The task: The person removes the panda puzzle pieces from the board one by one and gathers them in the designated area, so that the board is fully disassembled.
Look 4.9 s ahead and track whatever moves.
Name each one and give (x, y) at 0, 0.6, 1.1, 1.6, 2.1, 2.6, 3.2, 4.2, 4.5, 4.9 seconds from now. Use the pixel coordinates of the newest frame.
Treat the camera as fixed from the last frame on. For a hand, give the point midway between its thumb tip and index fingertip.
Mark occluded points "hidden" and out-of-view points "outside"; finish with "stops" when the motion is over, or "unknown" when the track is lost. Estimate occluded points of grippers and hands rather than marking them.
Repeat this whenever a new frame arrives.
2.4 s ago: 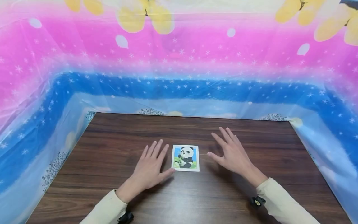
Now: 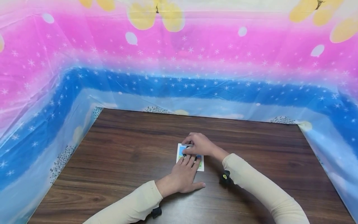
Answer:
light blue corner puzzle piece: (182, 149) (182, 149) (182, 149) (182, 149) (182, 148) (205, 142) (220, 148) (222, 152) stops
right hand: (179, 146) (179, 146) (179, 144) (179, 144) (178, 142) (201, 137) (215, 143) (216, 143) (211, 140) (196, 140)

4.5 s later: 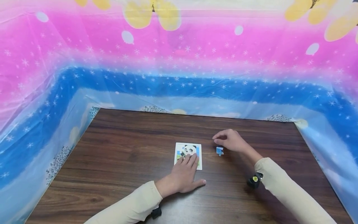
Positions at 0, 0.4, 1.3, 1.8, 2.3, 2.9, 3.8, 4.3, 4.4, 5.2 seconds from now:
panda forehead puzzle piece: (189, 148) (189, 148) (187, 148) (187, 148) (189, 147) (208, 146) (230, 150) stops
right hand: (209, 138) (194, 139) (180, 145) (180, 145) (183, 142) (202, 139) (223, 144) (224, 146) (225, 145) (196, 142)

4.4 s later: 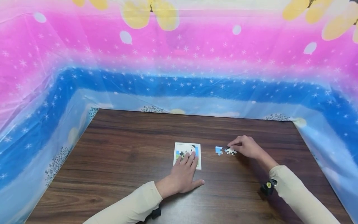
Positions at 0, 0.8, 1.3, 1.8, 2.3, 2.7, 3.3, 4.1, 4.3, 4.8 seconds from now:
panda ear corner puzzle piece: (195, 149) (195, 149) (195, 148) (195, 148) (195, 147) (204, 141) (226, 143) (242, 151) stops
right hand: (224, 144) (195, 142) (190, 144) (190, 145) (190, 144) (200, 136) (220, 139) (236, 145) stops

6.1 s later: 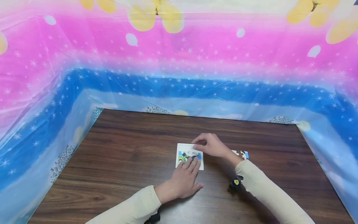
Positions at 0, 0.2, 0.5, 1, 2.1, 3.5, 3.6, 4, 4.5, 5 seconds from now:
blue and green bamboo puzzle piece: (182, 156) (182, 156) (182, 156) (182, 156) (182, 155) (188, 150) (193, 150) (211, 150) (220, 157) (223, 162)
right hand: (189, 143) (185, 144) (181, 146) (178, 149) (177, 151) (183, 144) (188, 143) (204, 145) (214, 151) (216, 156)

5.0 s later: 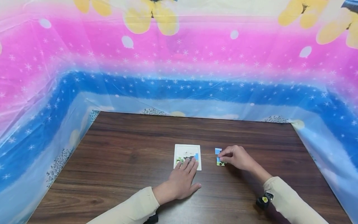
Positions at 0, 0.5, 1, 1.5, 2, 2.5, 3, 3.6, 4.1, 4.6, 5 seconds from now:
right hand: (214, 156) (214, 156) (206, 152) (195, 148) (188, 149) (185, 147) (183, 149) stops

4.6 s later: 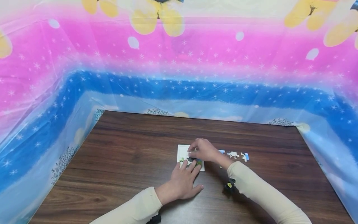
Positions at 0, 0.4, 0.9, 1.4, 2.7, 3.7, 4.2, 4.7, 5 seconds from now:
black and white panda chin puzzle piece: (191, 157) (191, 157) (190, 155) (204, 151) (236, 165) (235, 168) hidden hidden hidden
right hand: (185, 152) (184, 151) (184, 151) (200, 146) (229, 156) (202, 149) (193, 150) stops

